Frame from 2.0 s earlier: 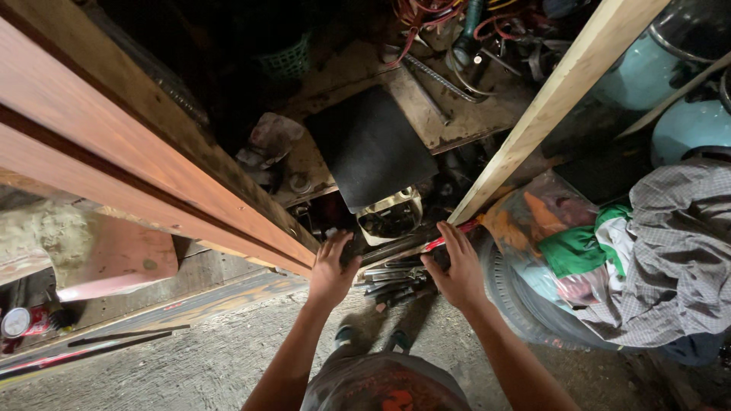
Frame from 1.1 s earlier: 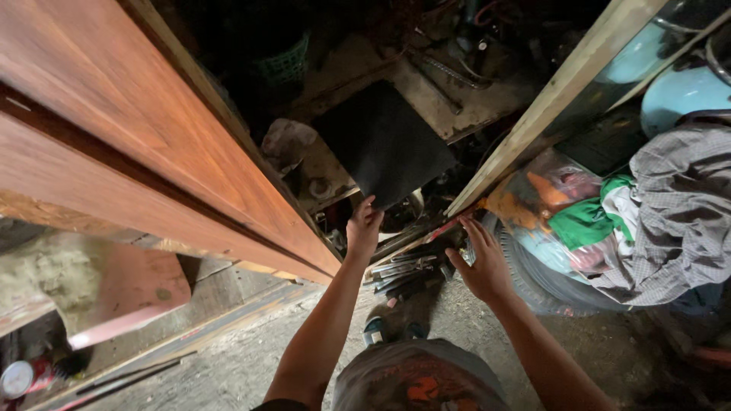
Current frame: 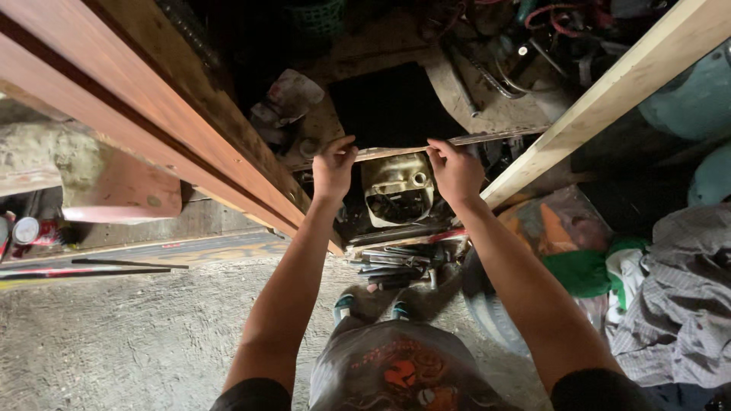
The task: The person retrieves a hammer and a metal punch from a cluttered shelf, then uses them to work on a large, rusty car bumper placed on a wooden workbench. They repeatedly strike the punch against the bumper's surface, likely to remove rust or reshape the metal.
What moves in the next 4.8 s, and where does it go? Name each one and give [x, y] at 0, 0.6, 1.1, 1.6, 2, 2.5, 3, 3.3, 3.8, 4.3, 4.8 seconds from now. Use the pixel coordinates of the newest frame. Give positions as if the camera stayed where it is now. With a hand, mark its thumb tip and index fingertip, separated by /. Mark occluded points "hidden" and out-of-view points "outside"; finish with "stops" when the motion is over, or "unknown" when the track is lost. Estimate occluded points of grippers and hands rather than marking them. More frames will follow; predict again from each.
dark gray sandpaper sheet: [391, 111] [393, 123] [400, 155] [403, 168] [410, 168] [404, 194] [412, 200] [406, 223] [365, 252] [218, 293] [108, 321]
left hand: [357, 145]/[353, 134] [341, 148]/[350, 148] [355, 187]/[351, 169] [346, 184]/[347, 162] [356, 195]/[364, 187] [346, 207]/[350, 184] [357, 208]/[340, 182] [357, 231]/[337, 201] [313, 260]/[313, 252] [176, 320]/[172, 302] [65, 368]/[39, 355]
right hand: [427, 144]/[429, 136] [421, 160]/[420, 151] [472, 172]/[474, 154] [453, 157]/[455, 153] [462, 177]/[466, 169] [486, 175]/[470, 166] [472, 197]/[474, 176] [478, 224]/[463, 215] [420, 239]/[432, 238] [279, 273]/[276, 255] [184, 289]/[184, 250]

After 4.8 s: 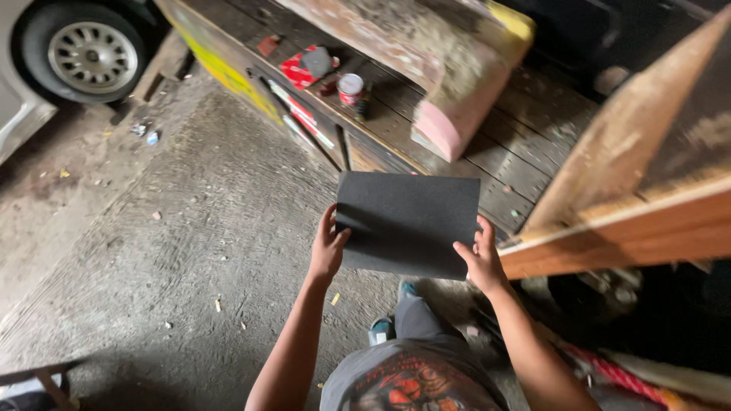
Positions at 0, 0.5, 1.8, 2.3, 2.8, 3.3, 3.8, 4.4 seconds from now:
dark gray sandpaper sheet: [407, 225] [352, 167] [276, 80] [281, 70] [287, 58] stops
left hand: [349, 228]/[335, 201] [301, 168]/[282, 150] [224, 65]/[215, 51] [235, 47]/[235, 35] [251, 34]/[249, 24] [255, 40]/[253, 29] [282, 54]/[283, 40] [319, 83]/[320, 75]
right hand: [455, 244]/[475, 215] [398, 172]/[408, 142] [311, 75]/[320, 62] [310, 59]/[321, 66] [314, 49]/[330, 55] [318, 46]/[330, 43] [348, 60]/[355, 50] [368, 106]/[375, 100]

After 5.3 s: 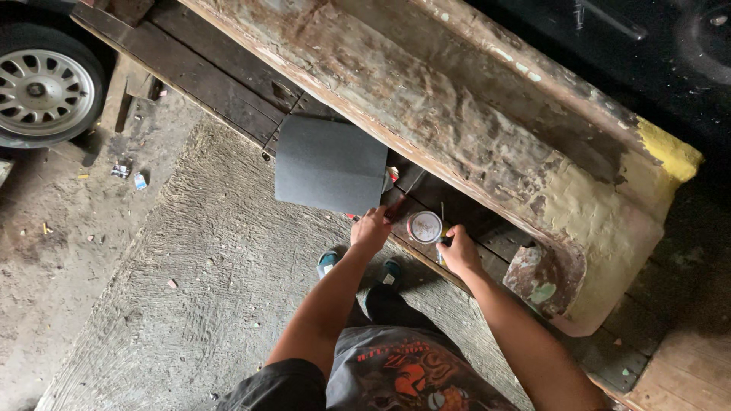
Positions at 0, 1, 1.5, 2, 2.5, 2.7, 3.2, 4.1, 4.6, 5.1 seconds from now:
red-handled screwdriver: [400, 201] [379, 194] [363, 187] [369, 185] [375, 197] [377, 194] [380, 199] [389, 232] [389, 232] [393, 214]
black and yellow screwdriver: [443, 236] [448, 208] [447, 211] [441, 206] [450, 209] [446, 212] [450, 211] stops
left hand: [392, 224]/[387, 209] [363, 197]/[359, 186] [341, 195]/[342, 189] [362, 200]/[356, 191] [361, 211]/[363, 197] [359, 205]/[354, 181] [357, 220]/[345, 184] [366, 229]/[353, 190] [367, 249]/[355, 211] [388, 227]/[377, 214]
right hand: [433, 238]/[449, 227] [447, 216]/[458, 205] [446, 218]/[457, 209] [440, 217]/[447, 201] [451, 219]/[460, 199] [448, 221]/[458, 203] [445, 227]/[466, 204] [435, 240]/[461, 215] [432, 247]/[461, 223] [451, 246]/[486, 223]

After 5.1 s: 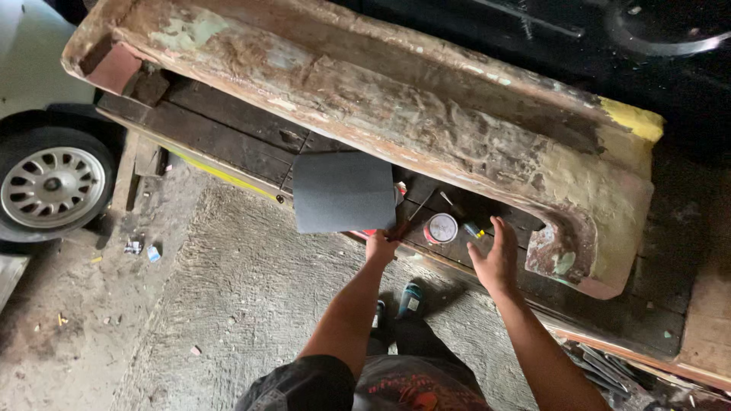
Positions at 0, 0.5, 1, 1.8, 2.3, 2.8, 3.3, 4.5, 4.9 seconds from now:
left hand: [405, 237]/[392, 228] [387, 227]/[380, 207] [386, 237]/[383, 216] [406, 246]/[390, 206] [529, 320]/[540, 277] outside outside outside outside
right hand: [467, 239]/[494, 210] [455, 237]/[477, 207] [447, 240]/[466, 208] [468, 256]/[496, 227] [570, 355]/[618, 344] outside outside outside outside

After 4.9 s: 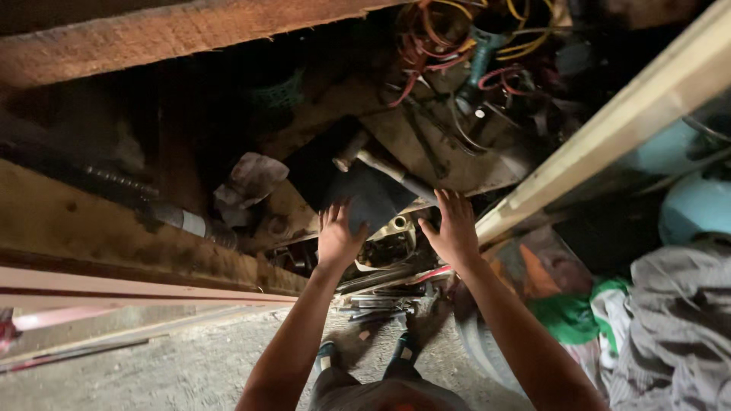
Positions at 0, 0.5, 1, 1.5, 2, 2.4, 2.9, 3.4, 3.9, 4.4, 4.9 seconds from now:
steel-headed hammer with black grip: [386, 169] [379, 171] [381, 176] [400, 207] [378, 260] [348, 297] [227, 357] [126, 362] [30, 371] outside outside
left hand: [366, 224]/[351, 195] [356, 225]/[341, 198] [342, 220]/[329, 195] [334, 232]/[315, 206] [311, 292]/[293, 268] [244, 341]/[224, 323] outside/[98, 406] outside outside outside outside
right hand: [421, 220]/[439, 188] [409, 210]/[419, 200] [404, 224]/[407, 219] [426, 250]/[438, 237] [409, 282]/[415, 263] [379, 316]/[386, 302] [276, 360]/[273, 341] [185, 370]/[183, 349] [94, 368]/[88, 350] [52, 361]/[48, 347] outside/[1, 370]

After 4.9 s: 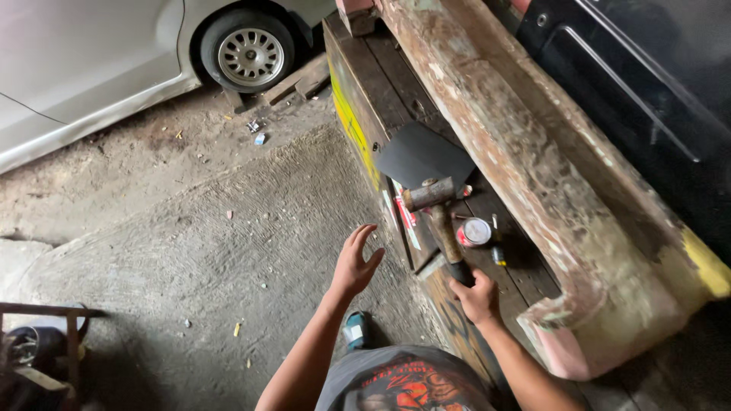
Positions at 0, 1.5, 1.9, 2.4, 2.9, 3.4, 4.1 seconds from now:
steel-headed hammer with black grip: [443, 228] [434, 189] [429, 193] [440, 187] [443, 191] [445, 198] [445, 198]
left hand: [383, 251]/[374, 225] [399, 150]/[405, 135] [405, 143]/[419, 129] [406, 149]/[421, 139] [405, 158]/[424, 145] [403, 164]/[421, 151] [424, 200]/[443, 191]
right hand: [450, 279]/[456, 279] [424, 205]/[430, 216] [409, 197]/[413, 206] [419, 184]/[422, 194] [428, 193]/[450, 195] [435, 204]/[459, 205] [451, 232]/[466, 235]

